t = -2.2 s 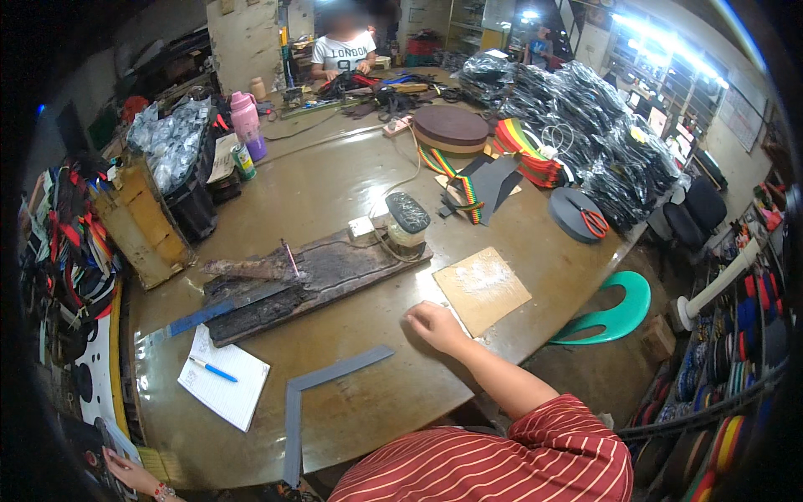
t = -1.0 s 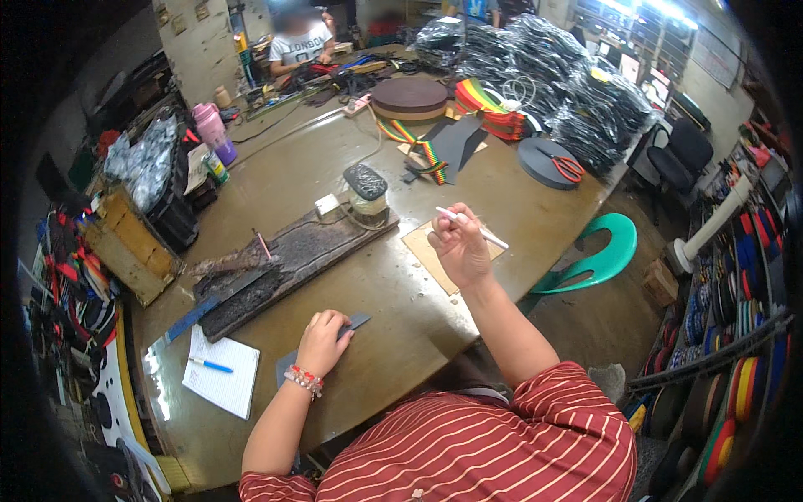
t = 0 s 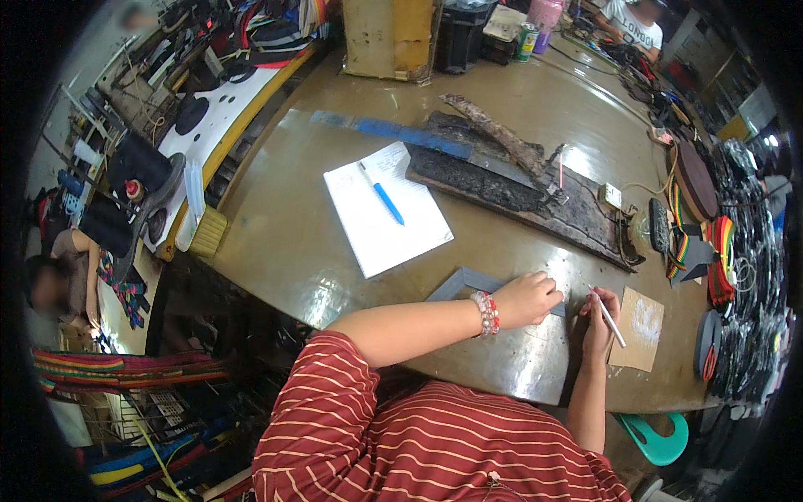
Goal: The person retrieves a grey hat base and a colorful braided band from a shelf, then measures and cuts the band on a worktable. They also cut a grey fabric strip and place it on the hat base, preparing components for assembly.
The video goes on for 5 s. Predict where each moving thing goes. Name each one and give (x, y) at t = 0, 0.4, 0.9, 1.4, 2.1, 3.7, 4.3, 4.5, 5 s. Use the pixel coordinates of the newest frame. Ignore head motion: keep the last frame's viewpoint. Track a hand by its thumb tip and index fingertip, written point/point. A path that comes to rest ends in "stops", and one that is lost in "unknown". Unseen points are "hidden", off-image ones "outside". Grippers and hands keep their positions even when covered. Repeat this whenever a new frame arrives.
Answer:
grey V-shaped fabric strip: (464, 276) (466, 279) (459, 278) (459, 277) (459, 276) (461, 278) (463, 278) (458, 274) (427, 297)
white marking pen: (610, 320) (598, 319) (589, 320) (587, 330) (581, 330) hidden hidden hidden (191, 219)
left hand: (543, 313)/(550, 301) (546, 317)/(548, 306) (544, 317)/(545, 306) (544, 317)/(543, 307) (542, 314)/(549, 302) (207, 191)/(191, 179) (327, 177)/(324, 171) (336, 181)/(333, 175) (339, 185)/(334, 180)
right hand: (594, 295)/(594, 292) (585, 300)/(586, 302) (559, 310)/(562, 312) (555, 317)/(560, 317) (554, 318)/(559, 317) (515, 306)/(525, 297) (492, 299)/(500, 297) (466, 288)/(473, 286) (402, 214)/(409, 207)

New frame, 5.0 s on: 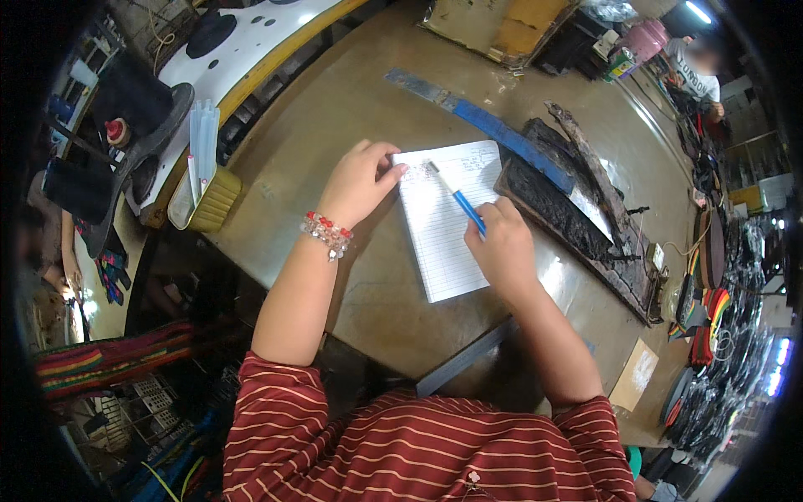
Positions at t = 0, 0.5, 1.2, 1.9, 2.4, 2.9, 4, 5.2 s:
grey V-shaped fabric strip: (499, 333) (499, 333) (499, 333) (499, 333) (526, 309) (540, 333) (548, 350) (564, 340)
red, yellow and green striped band: (681, 320) (681, 320) (681, 320) (681, 320) (681, 320) (681, 320) (694, 279) (552, 337)
blue ballpoint pen: (458, 198) (455, 220) (456, 221) (458, 216) stops
left hand: (402, 168)/(393, 158) (408, 181)/(398, 156) (405, 180)/(396, 153) (405, 178)/(395, 158) (501, 281)/(504, 267) (519, 328)/(520, 317) (544, 350)/(546, 345) (566, 352)/(562, 354)
right hand: (472, 224)/(482, 219) (480, 249)/(486, 248) (479, 250)/(482, 239) (480, 247)/(484, 248) (554, 316)/(554, 302) (542, 345)/(545, 331) (687, 290)/(692, 293) (565, 381)/(585, 341)

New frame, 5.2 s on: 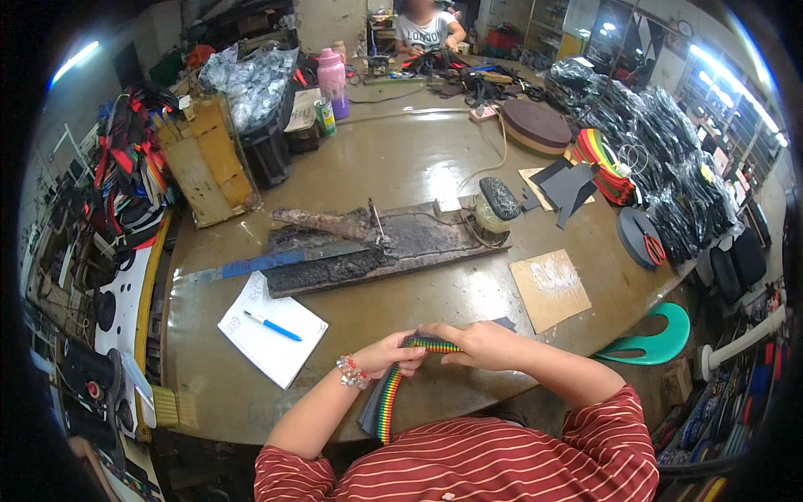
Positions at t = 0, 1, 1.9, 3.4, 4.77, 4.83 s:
grey V-shaped fabric strip: (408, 341) (414, 336) (452, 74) (471, 151) stops
red, yellow and green striped band: (414, 344) (432, 346) (461, 62) (481, 140) stops
left hand: (422, 347)/(428, 349) (426, 346)/(427, 360) (429, 337)/(443, 338) (431, 335)/(446, 334) (360, 321)/(332, 298) (361, 320)/(332, 297)
right hand: (450, 364)/(429, 325) (498, 361)/(480, 353) (488, 77)/(477, 72) (530, 171)/(539, 162) (487, 270)/(513, 248) (486, 271)/(514, 248)

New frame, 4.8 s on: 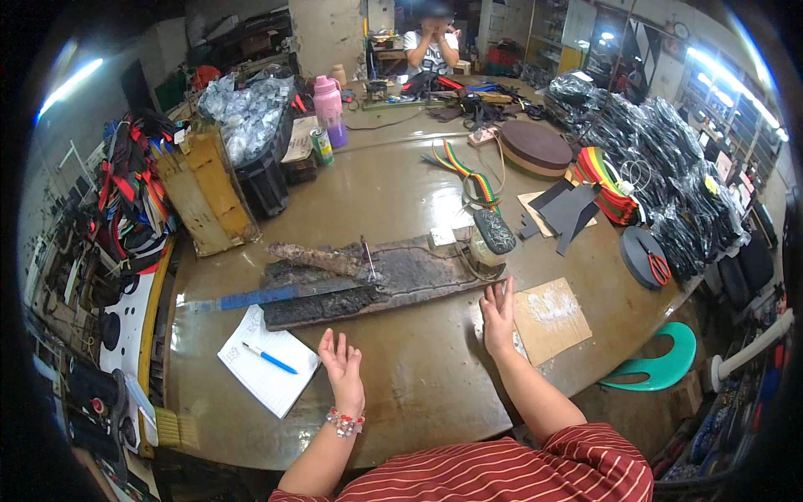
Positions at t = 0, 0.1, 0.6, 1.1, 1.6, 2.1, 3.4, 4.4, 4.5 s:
wooden hot-blade cutter board: (383, 279) (384, 278) (382, 279) (378, 267) (381, 236) (377, 230) stops
left hand: (355, 354)/(328, 332) (356, 353)/(328, 330) (341, 347)/(311, 326) (346, 317)/(311, 296) (336, 272)/(299, 260) (344, 316)/(334, 298) unknown
right hand: (484, 302)/(512, 277) (483, 303)/(512, 278) (479, 305)/(510, 274) (474, 288)/(505, 255) (459, 251)/(491, 222) (453, 298)/(446, 288) (445, 302)/(439, 298) (453, 297)/(449, 294) (454, 296)/(449, 292)

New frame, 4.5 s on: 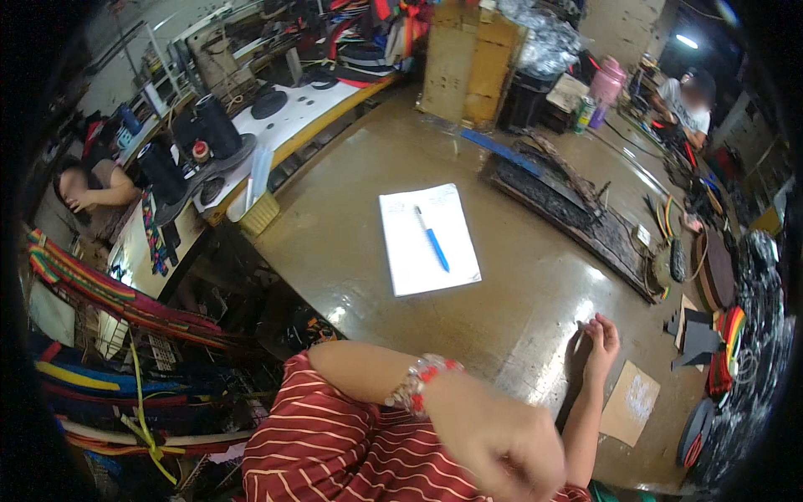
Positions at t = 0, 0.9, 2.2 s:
left hand: (490, 492)/(512, 481) (259, 189)/(260, 179) (533, 330)/(543, 325)
right hand: (598, 323)/(595, 317) (593, 324)/(593, 318) (682, 345)/(681, 345)

